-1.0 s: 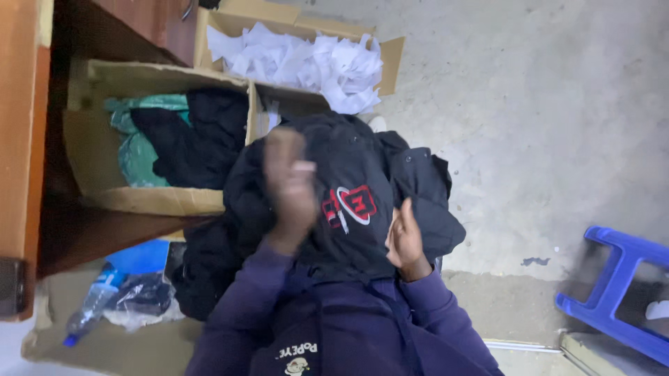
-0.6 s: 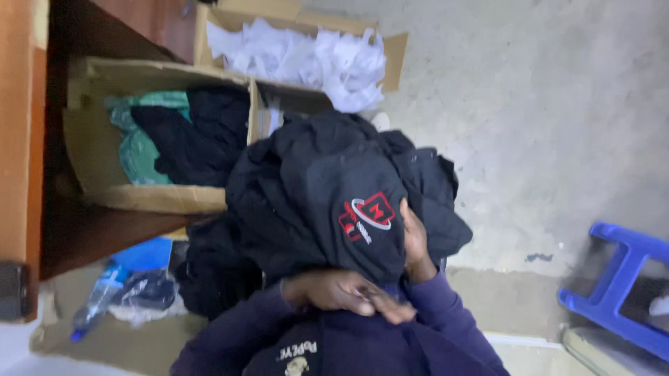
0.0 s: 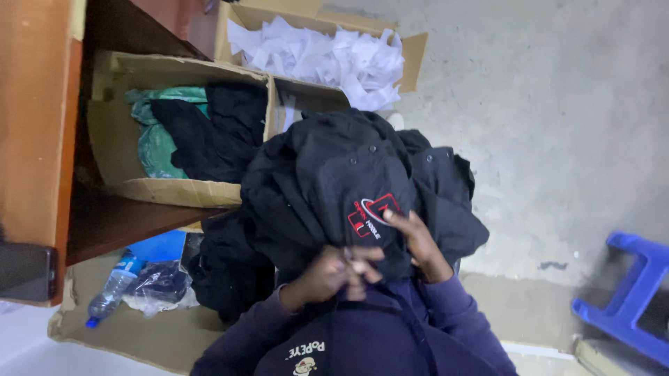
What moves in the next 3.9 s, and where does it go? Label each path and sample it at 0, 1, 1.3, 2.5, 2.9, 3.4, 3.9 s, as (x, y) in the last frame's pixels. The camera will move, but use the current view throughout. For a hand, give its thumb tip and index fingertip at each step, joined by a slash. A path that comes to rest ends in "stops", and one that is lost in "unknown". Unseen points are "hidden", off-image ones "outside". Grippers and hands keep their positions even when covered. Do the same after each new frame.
small metal thread snips: (349, 258) (355, 220) (357, 219) (359, 222) (358, 220) (357, 210) (308, 197)
left hand: (366, 264)/(381, 253) (356, 233)/(356, 221) (357, 234)/(358, 221) (357, 235)/(360, 223) (355, 232)/(359, 226) (355, 224)/(356, 212) (332, 206)/(327, 185)
right hand: (385, 221)/(381, 208) (402, 206)/(381, 210) (402, 210)/(383, 211) stops

